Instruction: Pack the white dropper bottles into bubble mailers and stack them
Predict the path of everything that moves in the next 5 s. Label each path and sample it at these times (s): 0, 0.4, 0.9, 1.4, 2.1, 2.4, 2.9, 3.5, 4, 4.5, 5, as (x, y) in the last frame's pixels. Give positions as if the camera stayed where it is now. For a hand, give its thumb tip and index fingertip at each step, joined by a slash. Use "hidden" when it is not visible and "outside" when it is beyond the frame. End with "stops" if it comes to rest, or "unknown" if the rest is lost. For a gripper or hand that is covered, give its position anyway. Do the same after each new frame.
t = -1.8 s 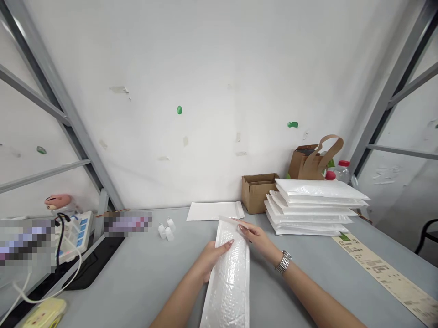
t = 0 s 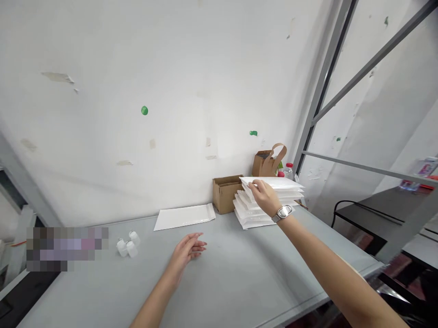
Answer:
white bubble mailer: (185, 217) (185, 217) (183, 216) (194, 270) (198, 278) (201, 282) (201, 283) (203, 284) (205, 285) (205, 286) (201, 289)
small white dropper bottle: (135, 239) (135, 239) (135, 239) (135, 239) (133, 238) (134, 236) (202, 257) (206, 262) (208, 233) (208, 240) (207, 241)
small white dropper bottle: (132, 250) (132, 250) (132, 250) (132, 250) (129, 244) (130, 242) (196, 260) (176, 257) stops
small white dropper bottle: (122, 248) (122, 248) (122, 248) (122, 248) (120, 244) (126, 241) (191, 260) (172, 258) stops
left hand: (199, 234)/(203, 234) (199, 234)/(203, 235) (184, 230)/(184, 231) (170, 228)/(172, 224) (141, 234)/(112, 232) (141, 232)/(138, 233) (209, 254)/(209, 248) (188, 234)/(181, 240) (195, 240)/(184, 251) stops
right hand: (252, 187)/(247, 185) (250, 187)/(251, 180) (203, 226)/(200, 221) (208, 234)/(214, 239) (207, 246)/(207, 236) (205, 258)/(201, 244) (200, 241)/(198, 242) (202, 243)/(206, 247) (213, 222)/(213, 228) (212, 227)/(212, 233) (211, 229)/(210, 236)

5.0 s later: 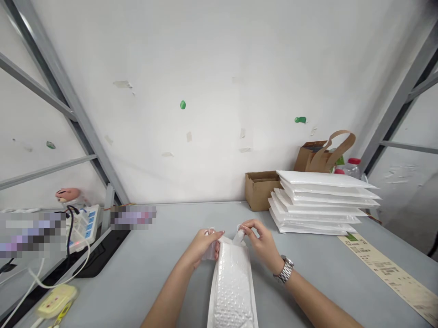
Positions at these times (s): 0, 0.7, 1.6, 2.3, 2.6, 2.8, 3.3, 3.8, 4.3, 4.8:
small white dropper bottle: (210, 248) (211, 246) (214, 239) (224, 254) (226, 245) (237, 231) (236, 234) hidden hidden hidden
small white dropper bottle: (206, 248) (207, 246) (208, 247) (218, 261) (218, 257) (208, 248) (210, 248) (217, 246) (224, 244) (247, 222)
left hand: (226, 230)/(217, 243) (225, 229)/(216, 240) (218, 221)/(223, 226) (233, 233)/(235, 246) (231, 228)/(232, 244) (224, 225)/(218, 233) (226, 231)/(218, 240) (231, 231)/(221, 240) (229, 248)/(230, 224) (227, 236)/(216, 249)
right hand: (244, 226)/(243, 232) (236, 241)/(238, 245) (237, 230)/(234, 217) (230, 239)/(233, 240) (236, 230)/(237, 233) (246, 219)/(247, 224) (243, 224)/(242, 229) (235, 239)/(238, 252) (225, 245)/(221, 241) (255, 213)/(254, 216)

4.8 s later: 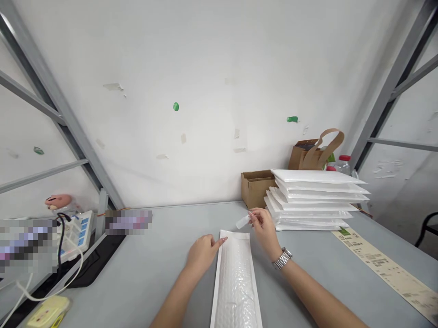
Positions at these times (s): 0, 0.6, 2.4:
white bubble mailer: (235, 282) (224, 284) (212, 267)
small white dropper bottle: (243, 221) (241, 233) hidden
left hand: (224, 236)/(214, 250) (228, 240)/(221, 249) (204, 216)/(209, 219)
right hand: (251, 213)/(250, 215) (242, 225)/(246, 230) (216, 235)/(214, 232)

